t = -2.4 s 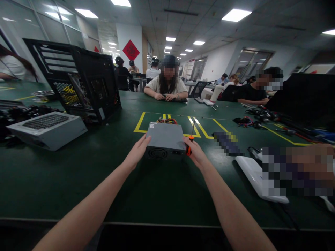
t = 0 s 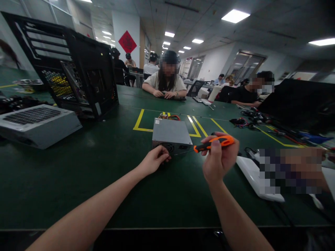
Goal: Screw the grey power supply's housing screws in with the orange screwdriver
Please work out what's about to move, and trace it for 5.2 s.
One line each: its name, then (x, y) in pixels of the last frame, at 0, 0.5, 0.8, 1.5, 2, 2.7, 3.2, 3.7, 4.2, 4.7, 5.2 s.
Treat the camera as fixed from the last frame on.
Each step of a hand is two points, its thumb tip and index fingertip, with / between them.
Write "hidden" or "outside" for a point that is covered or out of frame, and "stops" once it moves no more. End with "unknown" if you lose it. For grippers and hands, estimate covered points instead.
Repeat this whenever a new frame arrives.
orange and black screwdriver: (209, 145) (213, 156) (210, 157) (205, 158) (171, 188) (168, 190) (169, 187) (187, 184) (184, 180) (184, 179) (185, 182)
small metal screw: hidden (174, 156) (174, 156) (168, 148) (164, 150) (165, 149) (166, 147) (182, 148) (179, 148) (179, 147) hidden
left hand: (169, 155)/(168, 155) (172, 156)/(173, 154) (173, 157)/(173, 155) (166, 148)/(167, 146) (166, 147)/(165, 149) (169, 149)/(166, 153) (166, 146)/(172, 151) (168, 148)/(172, 149) (168, 148)/(172, 149) (168, 149)/(173, 149) (177, 150)/(181, 153)
right hand: (213, 139)/(216, 135) (219, 155)/(224, 148) (213, 155)/(222, 147) (202, 157)/(216, 153) (171, 194)/(176, 195) (169, 182)/(162, 184) (169, 179)/(163, 182) (186, 178)/(182, 178) (183, 174)/(180, 175) (183, 173)/(180, 173) (185, 176)/(182, 175)

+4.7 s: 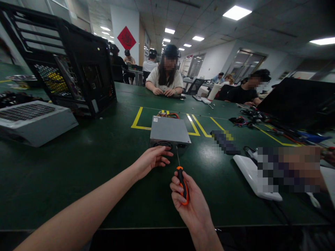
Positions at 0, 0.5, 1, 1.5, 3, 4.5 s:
orange and black screwdriver: (182, 178) (182, 182) (183, 183) (182, 181) (192, 179) (194, 170)
left hand: (166, 148)/(171, 148) (175, 148)/(179, 152) (179, 148)/(185, 149) (178, 147)/(183, 149) (178, 148)/(182, 150) (177, 149)/(180, 148)
right hand: (181, 173)/(178, 172) (183, 175)/(180, 174) (182, 180)/(184, 177) (184, 179)/(181, 173) (191, 183)/(194, 173) (191, 183)/(195, 176)

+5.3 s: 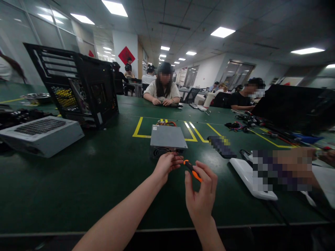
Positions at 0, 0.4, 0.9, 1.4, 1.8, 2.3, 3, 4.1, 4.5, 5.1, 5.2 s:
orange and black screwdriver: (190, 168) (189, 170) (187, 174) (189, 175) (188, 176) (188, 177) stops
left hand: (176, 155)/(178, 154) (176, 158)/(179, 155) (173, 157)/(177, 154) (173, 156)/(177, 154) (173, 156)/(177, 154) (173, 157)/(177, 155) (172, 157)/(176, 154) (169, 150)/(173, 150) (173, 154)/(175, 150) stops
right hand: (189, 174)/(193, 166) (187, 175)/(190, 168) (186, 180)/(189, 173) (190, 180)/(193, 169) (186, 180)/(190, 171) (185, 182)/(188, 176) (186, 181)/(188, 175) (186, 181)/(187, 176) (185, 181)/(184, 177) (187, 181)/(190, 173) (183, 182)/(185, 176)

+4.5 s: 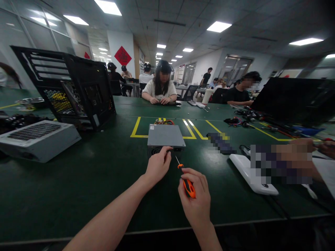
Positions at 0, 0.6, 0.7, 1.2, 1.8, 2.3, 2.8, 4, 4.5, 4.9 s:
orange and black screwdriver: (185, 178) (186, 178) (185, 179) (183, 179) (186, 176) (186, 176) (186, 178) (188, 175) (187, 170) (186, 174)
right hand: (182, 181)/(181, 177) (184, 180)/(187, 172) (181, 181)/(183, 176) (179, 182)/(180, 175) (186, 180)/(186, 173) (186, 180)/(187, 171) (183, 182)/(183, 174) (188, 180)/(191, 173) (187, 180)/(188, 174) (184, 183)/(185, 172)

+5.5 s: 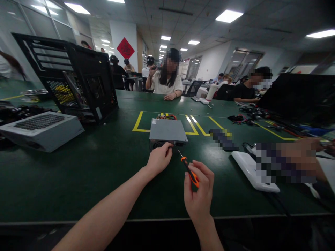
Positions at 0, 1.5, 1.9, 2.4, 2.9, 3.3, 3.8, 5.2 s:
left hand: (171, 149)/(173, 147) (170, 149)/(173, 147) (171, 149)/(173, 147) (171, 149)/(173, 147) (171, 149)/(173, 147) (171, 149)/(174, 147) (171, 149)/(174, 147) (171, 145)/(173, 138)
right hand: (188, 175)/(189, 165) (186, 171)/(191, 163) (184, 170)/(188, 162) (188, 169)/(193, 158) (190, 169)/(192, 159) (183, 172)/(186, 164) (185, 173)/(189, 166) (186, 174)/(185, 169)

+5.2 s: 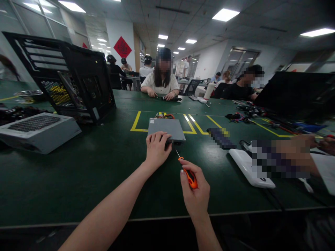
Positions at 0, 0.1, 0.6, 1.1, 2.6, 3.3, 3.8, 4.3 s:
right hand: (183, 173)/(182, 168) (183, 173)/(182, 168) (184, 174)/(183, 170) (183, 174)/(181, 171) (186, 172)/(192, 167) (189, 173)/(196, 165) (188, 170)/(197, 165) (189, 170)/(196, 162)

